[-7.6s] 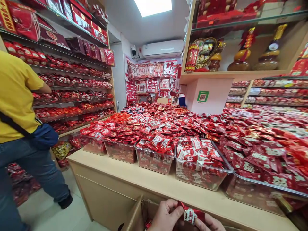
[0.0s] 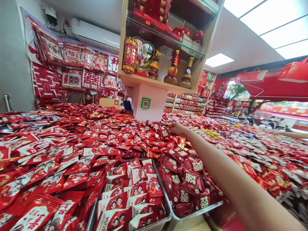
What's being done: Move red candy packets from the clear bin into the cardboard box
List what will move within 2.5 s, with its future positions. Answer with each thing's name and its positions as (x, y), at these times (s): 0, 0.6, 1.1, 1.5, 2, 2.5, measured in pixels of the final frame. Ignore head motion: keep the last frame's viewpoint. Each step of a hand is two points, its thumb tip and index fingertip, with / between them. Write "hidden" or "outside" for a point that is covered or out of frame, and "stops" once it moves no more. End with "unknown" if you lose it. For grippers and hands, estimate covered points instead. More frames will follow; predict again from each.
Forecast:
right hand: (168, 133)/(168, 132) (191, 150)/(187, 145) (192, 189)/(186, 183) outside outside outside

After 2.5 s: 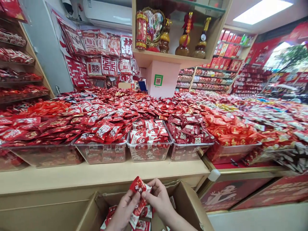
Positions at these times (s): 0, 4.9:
handful of red and white candy packets: (140, 191) (132, 201)
left hand: (139, 192)/(143, 184) (132, 197)/(134, 185)
right hand: (143, 194)/(147, 191) (139, 130)/(139, 130)

